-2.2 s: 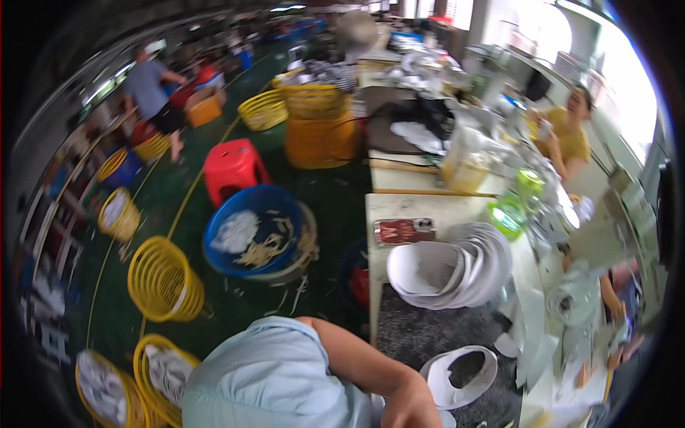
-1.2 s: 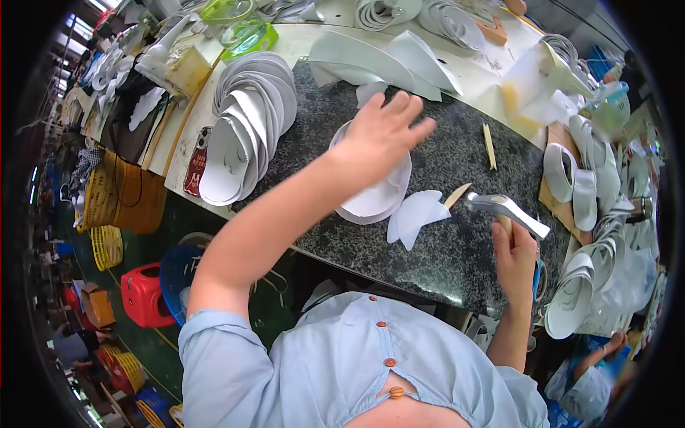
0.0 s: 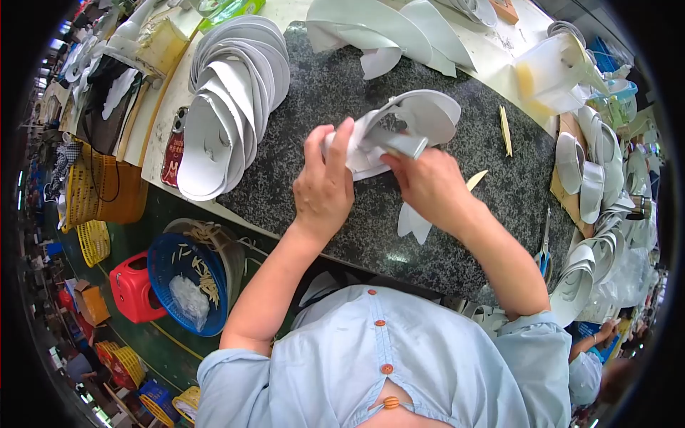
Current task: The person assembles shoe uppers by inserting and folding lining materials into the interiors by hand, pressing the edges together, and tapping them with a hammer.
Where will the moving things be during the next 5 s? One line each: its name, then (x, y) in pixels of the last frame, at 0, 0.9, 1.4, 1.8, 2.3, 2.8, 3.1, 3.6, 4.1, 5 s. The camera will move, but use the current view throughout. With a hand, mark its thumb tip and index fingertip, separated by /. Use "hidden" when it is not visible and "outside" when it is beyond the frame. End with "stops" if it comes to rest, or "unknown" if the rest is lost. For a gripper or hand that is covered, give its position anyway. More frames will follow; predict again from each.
white shoe upper with rhinestone bow: (398, 131) (401, 212) (386, 140) (392, 124) (394, 126) (393, 121) (388, 118) (394, 111) (386, 116) (386, 94)
hammer with wooden handle: (400, 148) (526, 221) stops
left hand: (335, 161)/(339, 117) (334, 182)/(336, 159) (370, 183)/(388, 156) (378, 157)/(377, 143) (371, 154)/(374, 148) (371, 152)/(366, 146) (367, 152)/(367, 144) (377, 165)/(369, 140) (363, 151)/(368, 147) (375, 121)/(376, 118)
right hand: (394, 160)/(405, 153) (516, 220)/(528, 187) (437, 142)/(427, 135) (393, 174)/(384, 152) (392, 175)/(389, 163) (397, 173)/(390, 158) (400, 176)/(396, 165) (394, 157)/(392, 143) (392, 160)/(389, 146) (392, 176)/(382, 148)

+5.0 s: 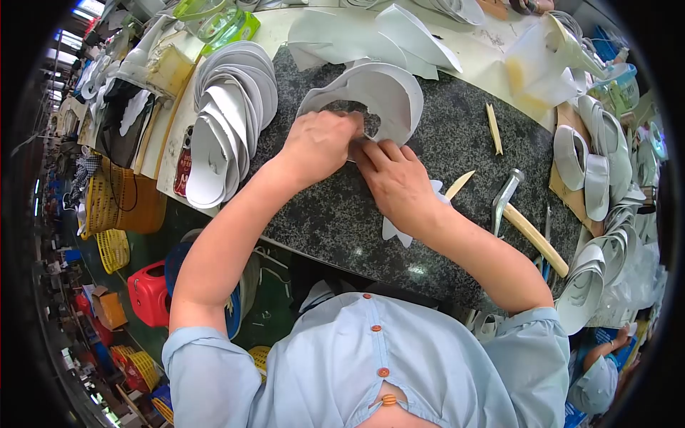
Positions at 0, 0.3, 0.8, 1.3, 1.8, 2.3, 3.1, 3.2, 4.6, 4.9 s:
white shoe upper with rhinestone bow: (364, 104) (362, 108) (370, 148) (385, 130) (385, 116) (387, 127) (388, 117) (390, 123) (393, 139) (391, 149)
left hand: (351, 130)/(353, 127) (348, 138)/(350, 136) (342, 188)/(353, 159) (355, 168)/(358, 159) (358, 154)/(361, 146) (373, 167)/(379, 149) (370, 140)/(373, 137) (372, 154)/(378, 149) (380, 171)/(380, 166) (365, 194)/(376, 173)
right hand: (373, 181)/(361, 155) (373, 179)/(362, 151) (398, 184)/(372, 157) (401, 168)/(388, 151) (380, 156)/(383, 139) (424, 170)/(411, 154) (418, 187)/(397, 164) (413, 173)/(403, 152) (418, 202)/(410, 180) (411, 190)/(402, 171)

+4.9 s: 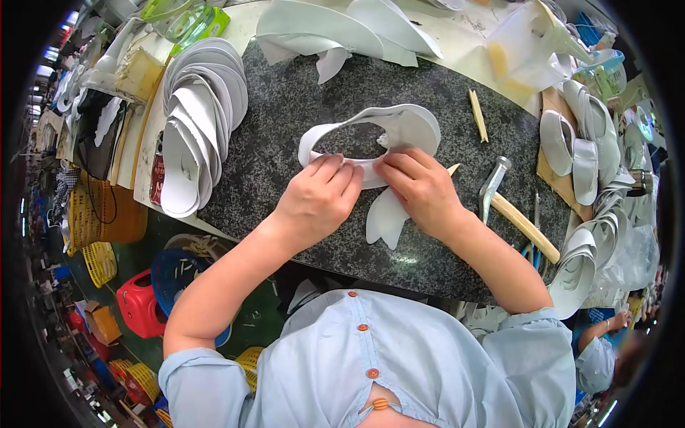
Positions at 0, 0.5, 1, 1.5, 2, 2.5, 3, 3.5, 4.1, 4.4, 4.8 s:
white shoe upper with rhinestone bow: (369, 142) (366, 163) (339, 188) (332, 170) (336, 163) (342, 185) (357, 151) (315, 173) (311, 174) (303, 177) (307, 180)
left hand: (344, 191)/(355, 169) (331, 211)/(342, 184) (275, 223)/(279, 204) (299, 202)/(304, 188) (295, 195)/(304, 183) (292, 211)/(300, 197) (310, 189)/(323, 178) (304, 215)/(324, 194) (292, 225)/(305, 200) (280, 210)/(292, 197) (310, 251)/(306, 218)
right hand: (393, 184)/(383, 165) (395, 207)/(377, 180) (370, 213)/(355, 188) (330, 190)/(319, 181) (324, 192)/(322, 185) (340, 209)/(325, 197) (415, 188)/(405, 177) (383, 201)/(376, 188) (337, 218)/(332, 201) (321, 219)/(305, 202) (339, 239)/(320, 212)

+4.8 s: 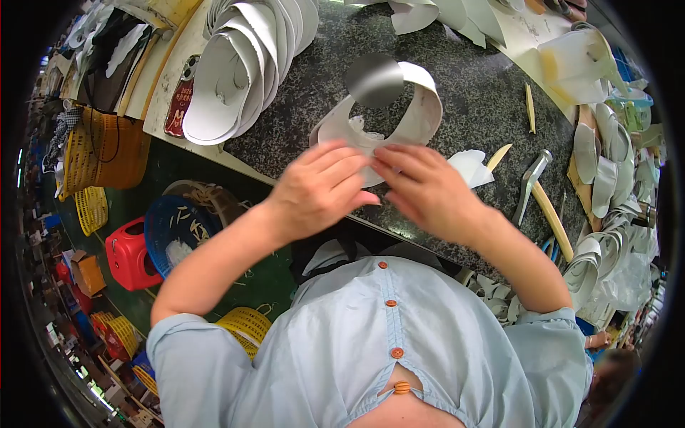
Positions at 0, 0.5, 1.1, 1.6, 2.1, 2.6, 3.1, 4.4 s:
white shoe upper with rhinestone bow: (378, 123) (392, 103) (395, 107) (401, 106) (392, 115) (389, 118) (388, 122) (403, 109)
left hand: (365, 201)/(371, 163) (390, 170)/(395, 144) (392, 154)/(396, 145) (394, 149)/(396, 142) (394, 128)/(388, 130) (380, 171)/(392, 153) (338, 181)/(362, 164) (404, 162)/(419, 153)
right hand: (399, 193)/(387, 160) (419, 160)/(422, 149) (413, 169)/(414, 153) (414, 170)/(410, 150) (413, 173)/(408, 156) (434, 170)/(414, 146) (438, 178)/(420, 149) (469, 164)/(447, 134)

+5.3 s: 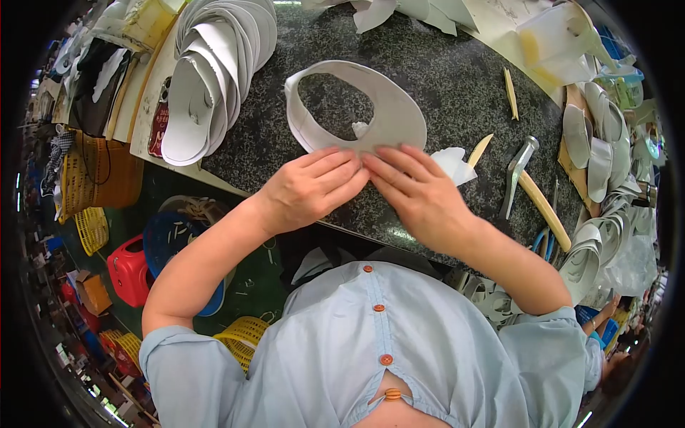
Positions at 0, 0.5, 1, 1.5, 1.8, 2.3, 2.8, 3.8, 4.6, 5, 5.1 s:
white shoe upper with rhinestone bow: (356, 109) (346, 109) (344, 107) (343, 107) (339, 111) (342, 118) (359, 125) (402, 120) (398, 93) (344, 117) (365, 114)
left hand: (341, 188)/(358, 169) (340, 168)/(341, 149) (342, 138)/(339, 136) (330, 139)/(337, 135) (327, 179)/(341, 152) (311, 180)/(334, 151) (361, 186)/(379, 167) (366, 153)/(379, 115) (354, 154)/(353, 117) (280, 54)/(311, 63) (279, 48)/(318, 68)
right hand: (404, 199)/(382, 169) (376, 165)/(367, 150) (372, 165)/(362, 145) (383, 188)/(365, 166) (384, 183)/(359, 151) (400, 182)/(387, 165) (412, 116)/(420, 88) (456, 111)/(433, 114) (448, 98)/(438, 106) (526, 48)/(461, 52) (495, 54)/(442, 52)

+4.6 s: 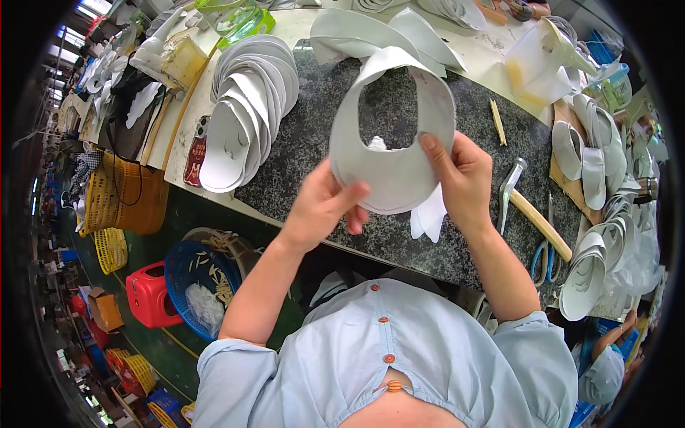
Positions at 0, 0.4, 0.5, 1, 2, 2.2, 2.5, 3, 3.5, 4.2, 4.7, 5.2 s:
white shoe upper with rhinestone bow: (392, 134) (348, 151) (363, 149) (378, 145) (372, 144) (370, 143) (372, 143) (368, 143) (362, 144) (364, 146) (394, 162) (398, 154)
left hand: (360, 181)/(360, 155) (307, 110)/(326, 115) (305, 106)/(331, 118) (348, 142)/(361, 126) (374, 189)/(372, 178) (374, 179)/(369, 174) (371, 170)/(368, 170) (362, 165)/(365, 164) (356, 203)/(366, 183) (341, 169)/(352, 146) (345, 147)/(362, 120) (367, 105)/(381, 124)
right hand: (429, 133)/(424, 141) (472, 83)/(431, 96) (451, 94)/(418, 98) (427, 112)/(416, 104) (392, 187)/(389, 177) (393, 181)/(390, 170) (402, 210)/(380, 187) (403, 208)/(380, 187) (394, 207)/(373, 181) (428, 170)/(417, 133) (436, 102)/(422, 103) (436, 94)/(425, 100)

